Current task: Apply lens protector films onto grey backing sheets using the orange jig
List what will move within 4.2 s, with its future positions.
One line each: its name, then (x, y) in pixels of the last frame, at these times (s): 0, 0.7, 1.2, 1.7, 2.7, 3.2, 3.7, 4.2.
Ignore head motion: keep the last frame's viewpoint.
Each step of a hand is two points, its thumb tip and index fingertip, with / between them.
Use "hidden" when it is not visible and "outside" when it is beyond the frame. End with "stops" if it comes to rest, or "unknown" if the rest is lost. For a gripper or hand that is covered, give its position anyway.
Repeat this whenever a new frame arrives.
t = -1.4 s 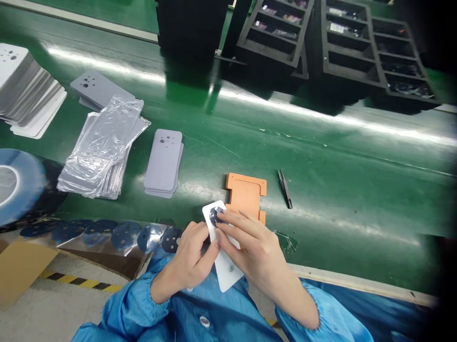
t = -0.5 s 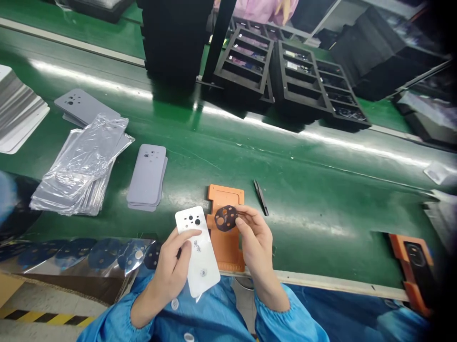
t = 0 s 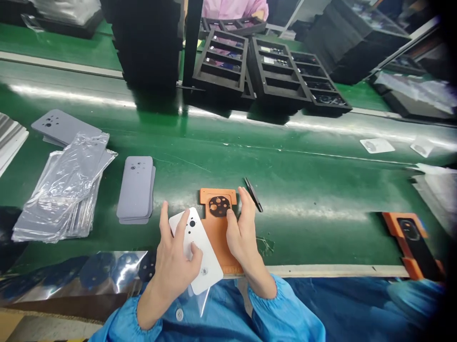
grey backing sheet with white reverse: (198, 251) (203, 255) (202, 254) (203, 258) (203, 262) (203, 261) (206, 261) (215, 257)
left hand: (189, 242)/(190, 211) (197, 236)/(213, 207) (195, 236)/(213, 208) (197, 229)/(201, 208) (210, 227)/(214, 206) (210, 229)/(216, 206) (209, 222)/(215, 206) (201, 230)/(205, 224)
right hand: (233, 209)/(239, 188) (233, 210)/(240, 186) (239, 212)/(232, 197) (229, 212)/(224, 202) (238, 210)/(231, 202) (227, 205)/(222, 199) (228, 206)/(222, 199) (233, 205)/(234, 207)

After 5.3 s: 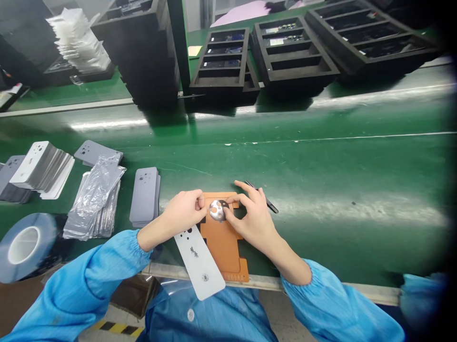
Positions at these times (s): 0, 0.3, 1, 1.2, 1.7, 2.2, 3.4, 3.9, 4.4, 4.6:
left hand: (205, 208)/(200, 210) (197, 214)/(191, 216) (207, 209)/(201, 213) (207, 210)/(200, 213) (206, 210)/(199, 213) (206, 209)/(198, 212) (210, 216)/(211, 214) stops
right hand: (227, 208)/(228, 205) (228, 209)/(228, 206) (227, 209)/(229, 206) (227, 209)/(229, 205) (226, 209)/(231, 203) (227, 209)/(235, 201) (236, 213)/(226, 210) stops

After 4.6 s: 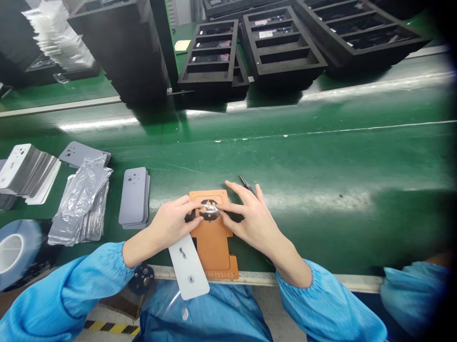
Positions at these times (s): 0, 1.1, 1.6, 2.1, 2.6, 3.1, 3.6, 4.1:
left hand: (197, 215)/(203, 210) (200, 209)/(196, 205) (199, 210)/(194, 204) (197, 210)/(193, 205) (198, 210)/(192, 206) (198, 211)/(193, 205) (194, 211)/(192, 204) (124, 290)/(134, 273)
right hand: (224, 211)/(216, 208) (221, 210)/(217, 208) (222, 209)/(218, 209) (224, 206)/(220, 204) (224, 206)/(220, 205) (221, 207)/(220, 203) (228, 209)/(222, 202) (198, 229)/(192, 216)

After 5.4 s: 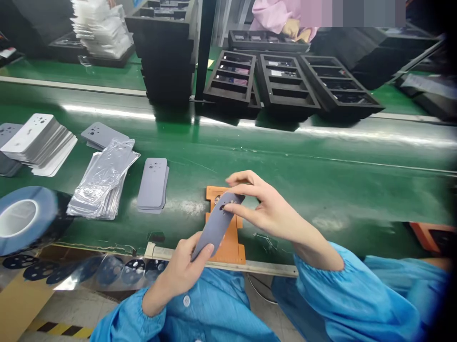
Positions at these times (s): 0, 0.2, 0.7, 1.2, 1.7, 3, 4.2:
black round lens protector film: (218, 199) (218, 199) (218, 199) hidden hidden hidden (244, 128)
grey backing sheet with white reverse: (216, 225) (233, 211) (230, 225) (225, 224) (222, 221) (222, 225) (244, 136)
clear carrier strip of lens films: (96, 270) (96, 270) (96, 270) (96, 270) (96, 270) (96, 270) (71, 296)
left hand: (211, 244)/(216, 234) (209, 254)/(203, 224) (215, 264)/(224, 245) (211, 260)/(223, 245) (214, 260)/(223, 245) (205, 240)/(202, 219) (145, 266)/(151, 259)
right hand: (226, 203)/(222, 196) (239, 195)/(232, 180) (234, 204)/(222, 196) (225, 204)/(217, 193) (216, 227)/(214, 203) (226, 243)/(225, 217) (251, 131)/(256, 126)

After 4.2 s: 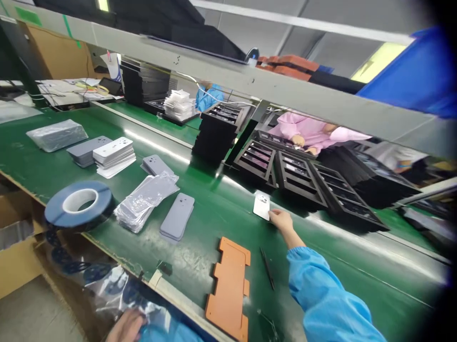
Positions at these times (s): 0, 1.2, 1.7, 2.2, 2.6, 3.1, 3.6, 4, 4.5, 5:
black round lens protector film: (263, 199) (261, 209) hidden hidden hidden hidden hidden hidden hidden hidden
grey backing sheet with white reverse: (261, 206) (261, 217) hidden hidden hidden hidden hidden hidden hidden hidden
clear carrier strip of lens films: (107, 283) hidden (72, 259) (86, 285) (109, 272) (121, 267) (125, 267) (111, 267) (136, 252) (141, 250)
black round lens protector film: hidden hidden hidden (114, 299) (140, 297) (152, 292) (166, 275) (228, 261) (238, 248) (239, 256)
right hand: (268, 205)/(272, 202) (208, 260)/(206, 253) unknown

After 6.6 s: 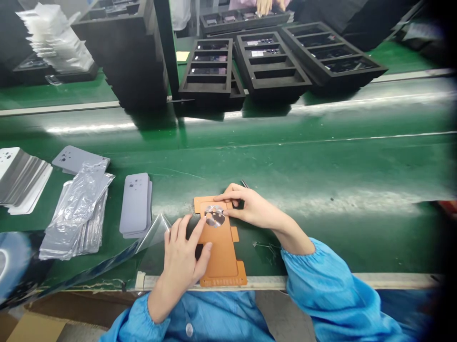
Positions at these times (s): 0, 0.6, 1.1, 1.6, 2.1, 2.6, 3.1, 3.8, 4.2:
grey backing sheet: (135, 202) (135, 202) (135, 202) (135, 202) (134, 203) (198, 225) (215, 245) (212, 241) (217, 240)
left hand: (204, 242)/(204, 219) (202, 242)/(204, 219) (202, 243)/(203, 219) (193, 240)/(194, 226) (182, 245)/(188, 238) (185, 243)/(190, 232) (206, 249)/(195, 219) (198, 247)/(198, 220) (206, 248)/(201, 225)
right hand: (222, 210)/(213, 201) (220, 201)/(216, 197) (215, 202)/(214, 197) (157, 193)/(161, 182) (135, 195)/(133, 176) (192, 196)/(193, 179) (219, 220)/(211, 212) (198, 244)/(199, 209) (219, 241)/(223, 215)

